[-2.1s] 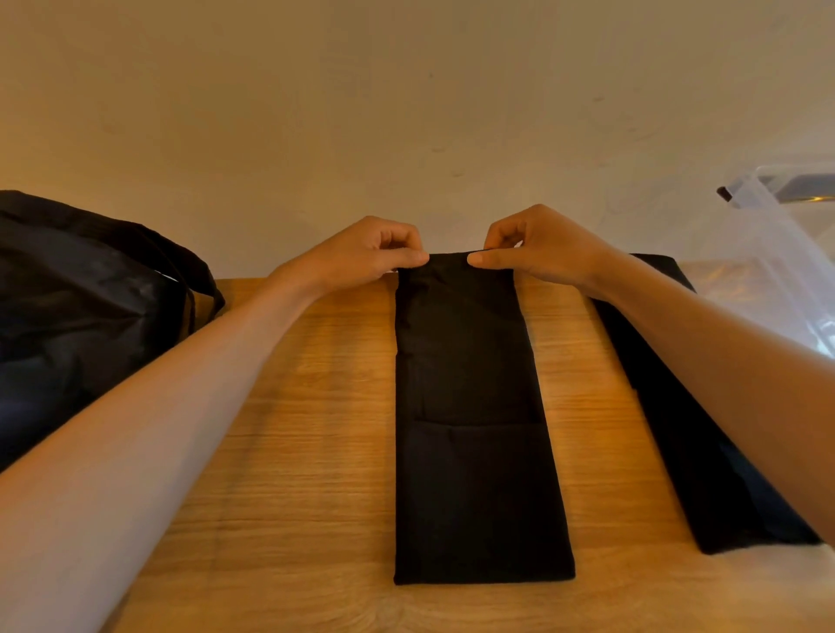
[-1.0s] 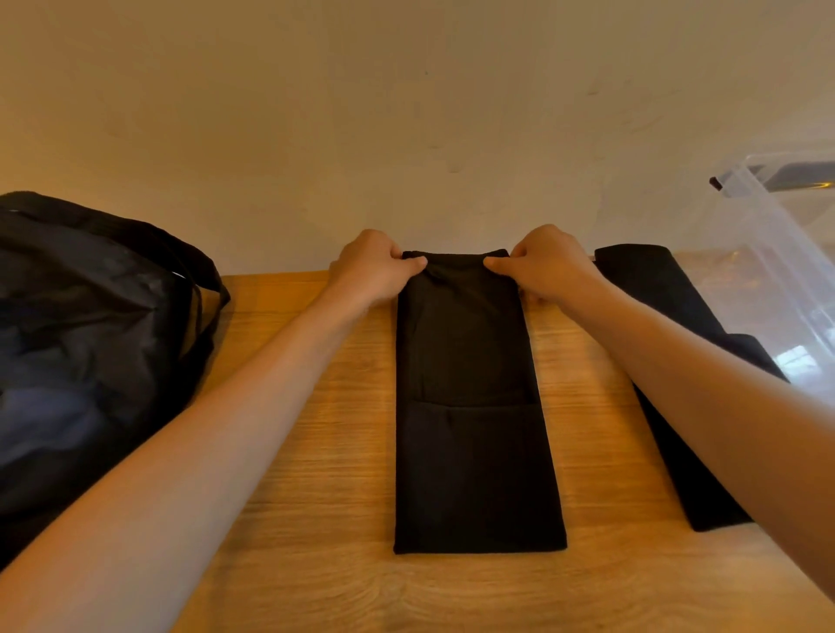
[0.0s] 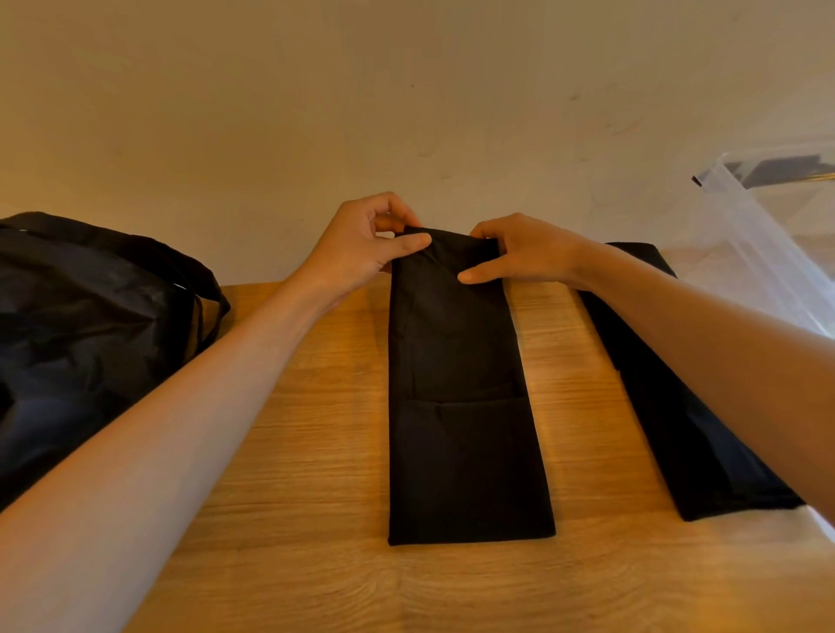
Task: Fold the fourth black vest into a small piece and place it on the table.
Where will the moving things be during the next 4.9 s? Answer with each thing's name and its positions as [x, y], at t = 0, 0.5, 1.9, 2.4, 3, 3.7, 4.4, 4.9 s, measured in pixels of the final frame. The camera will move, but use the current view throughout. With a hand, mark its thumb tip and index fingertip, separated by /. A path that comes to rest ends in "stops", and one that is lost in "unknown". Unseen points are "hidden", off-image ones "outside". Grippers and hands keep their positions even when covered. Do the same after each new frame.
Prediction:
black vest: [463, 392] [462, 392] [466, 422] [466, 430] stops
left hand: [426, 240]/[423, 229] [418, 253]/[414, 243] [418, 366]/[422, 346] [367, 380]/[399, 380] [453, 380]/[458, 317] [449, 380]/[454, 319] [444, 418]/[467, 373] [436, 410]/[459, 372]
right hand: [456, 274]/[456, 260] [468, 267]/[471, 262] [506, 360]/[493, 343] [543, 382]/[490, 367] [491, 332]/[499, 326] [494, 319]/[492, 316] [501, 361]/[514, 361] [504, 370]/[518, 382]

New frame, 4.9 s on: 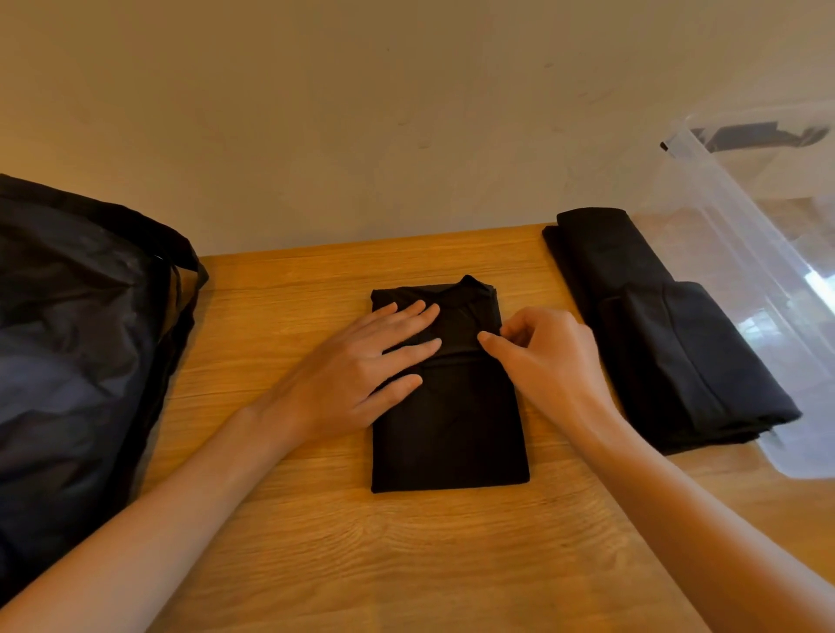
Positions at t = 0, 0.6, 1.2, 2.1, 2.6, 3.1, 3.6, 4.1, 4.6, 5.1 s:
black vest: [447, 388] [448, 391] [448, 392] [445, 390] [447, 391] [443, 394] [446, 410] stops
left hand: [417, 368]/[439, 333] [415, 368]/[435, 326] [436, 311]/[437, 306] [401, 347]/[407, 294] [411, 378]/[409, 307] [401, 479]/[400, 412] [389, 471]/[375, 439] [420, 363]/[417, 320] [400, 313]/[396, 282] [421, 312]/[416, 305]
right hand: [482, 329]/[496, 341] [469, 282]/[471, 277] [466, 283]/[465, 279] [478, 331]/[485, 269] [489, 346]/[477, 295] [503, 464]/[498, 405] [505, 479]/[515, 433] [448, 314]/[426, 282] [470, 339]/[451, 333] [472, 277]/[471, 280]

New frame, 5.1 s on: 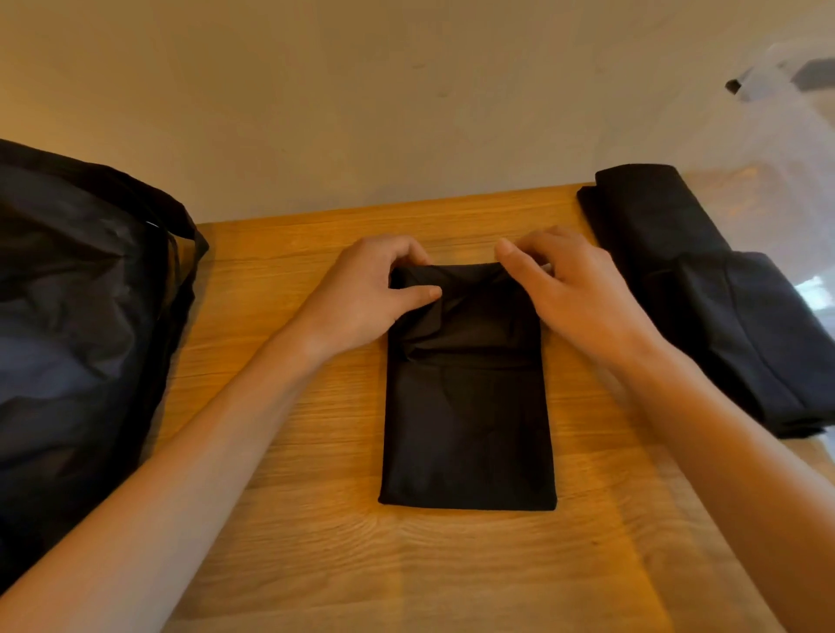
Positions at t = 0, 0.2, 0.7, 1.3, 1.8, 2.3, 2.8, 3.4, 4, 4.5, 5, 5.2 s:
black vest: [467, 388] [466, 381] [465, 380] [466, 376] [468, 375] [465, 395] [468, 417] [482, 440] [474, 442] [457, 436] [462, 420] [466, 422]
left hand: [439, 287]/[434, 278] [442, 278]/[435, 269] [462, 317]/[444, 270] [445, 298]/[436, 278] [434, 319]/[424, 299] [415, 350]/[427, 327] [401, 429]/[431, 405] [470, 409]/[454, 307] [432, 419]/[401, 308] [401, 441]/[379, 345] [408, 418]/[380, 343] [424, 409]/[391, 336]
right hand: [499, 247]/[496, 250] [490, 273]/[499, 266] [497, 288]/[500, 251] [511, 283]/[508, 270] [526, 305]/[529, 282] [537, 368]/[511, 329] [537, 452]/[514, 414] [508, 384]/[498, 314] [538, 420]/[566, 327] [504, 446]/[553, 355] [480, 400]/[483, 326] [470, 416]/[479, 354]

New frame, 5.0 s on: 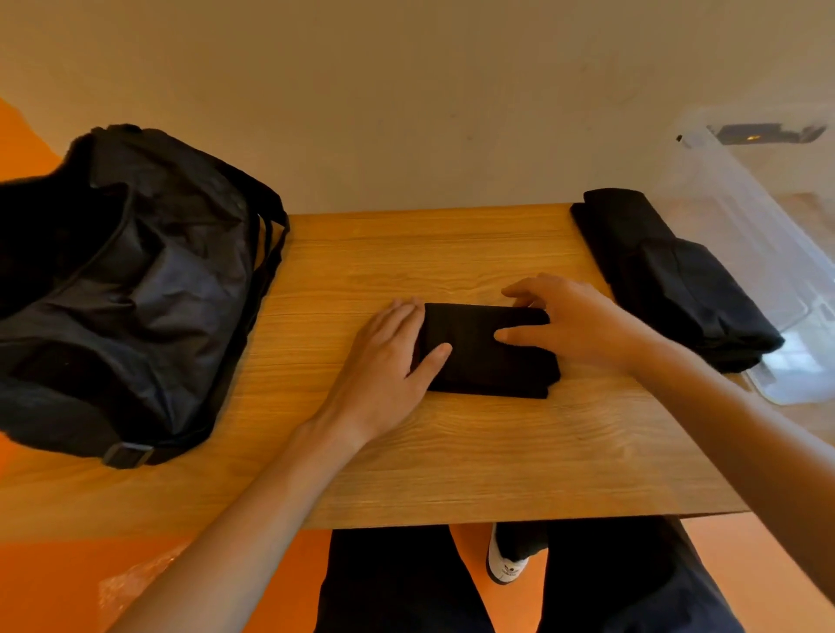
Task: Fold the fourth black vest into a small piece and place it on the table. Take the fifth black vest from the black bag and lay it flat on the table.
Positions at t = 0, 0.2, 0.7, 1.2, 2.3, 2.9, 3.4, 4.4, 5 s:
black vest: [481, 350] [484, 354] [502, 371] [591, 322] [640, 200] [637, 207] stops
left hand: [443, 341]/[422, 294] [454, 338]/[429, 291] [488, 355]/[473, 300] [563, 302]/[564, 259] [630, 180]/[629, 163] [621, 188]/[624, 170] [626, 184]/[642, 171] [532, 268]/[531, 237] [364, 261]/[331, 208]
right hand: [496, 333]/[499, 289] [488, 347]/[495, 311] [514, 361]/[523, 338] [632, 304]/[649, 275] [610, 232]/[655, 189] [604, 246]/[642, 210] [615, 219]/[648, 189] [623, 273]/[657, 224] [430, 239]/[463, 177]

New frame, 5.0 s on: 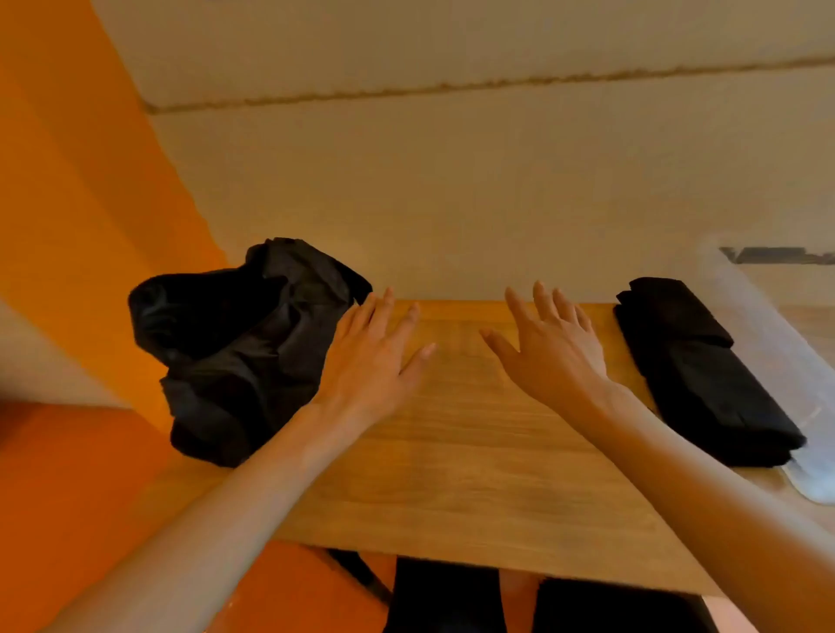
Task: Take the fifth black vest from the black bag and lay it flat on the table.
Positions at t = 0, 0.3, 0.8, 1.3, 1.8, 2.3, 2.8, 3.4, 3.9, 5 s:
black vest: hidden hidden hidden [236, 341] [224, 255] [243, 182] [316, 107] outside [621, 99] [595, 194]
left hand: [435, 339]/[413, 299] [260, 347]/[239, 311] [219, 394]/[195, 360] [236, 415]/[200, 368] [243, 270]/[234, 274] [223, 102]/[231, 125] outside unknown
right hand: [484, 326]/[510, 283] [316, 315]/[344, 286] [216, 342]/[200, 318] [243, 339]/[251, 341] [211, 217]/[208, 223] [267, 22]/[265, 37] outside outside outside outside

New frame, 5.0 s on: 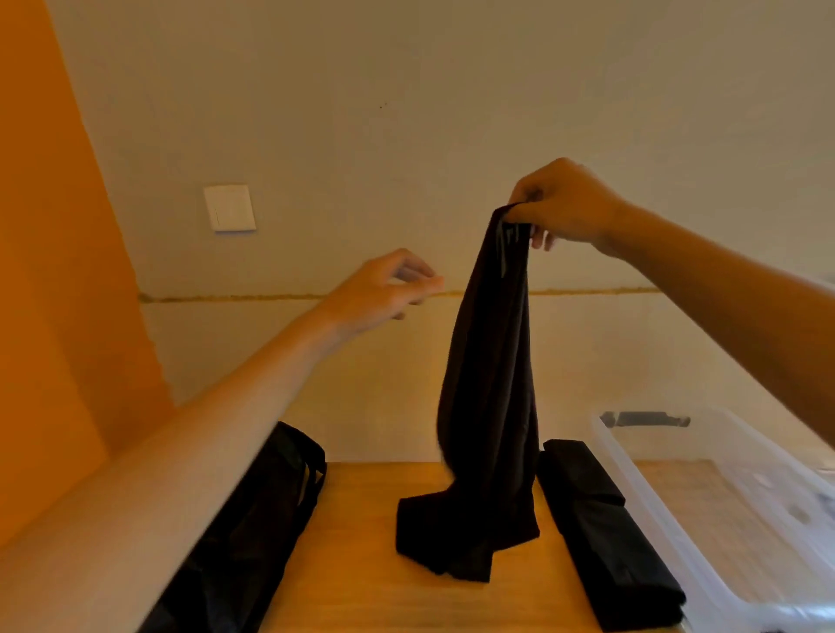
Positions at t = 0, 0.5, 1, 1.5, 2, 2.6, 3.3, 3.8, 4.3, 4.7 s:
black vest: [488, 405] [471, 404] [421, 357] [417, 328] [400, 279] [417, 322] [451, 302] [428, 297] [416, 353] [435, 377]
left hand: [443, 280]/[436, 282] [428, 238]/[438, 247] [300, 206]/[309, 220] [252, 219]/[246, 225] [215, 135]/[236, 128] [257, 190]/[265, 180] [266, 202]/[269, 206] [260, 154]/[267, 133] [312, 152]/[326, 134] [432, 170]/[429, 155]
right hand: [510, 211]/[512, 226] [517, 289]/[536, 284] [544, 245]/[551, 248] [576, 173]/[574, 166] [570, 114]/[578, 99] [575, 166]/[564, 178] [624, 82]/[618, 100] [613, 127]/[615, 117] [550, 207]/[548, 211] [428, 176]/[417, 164]

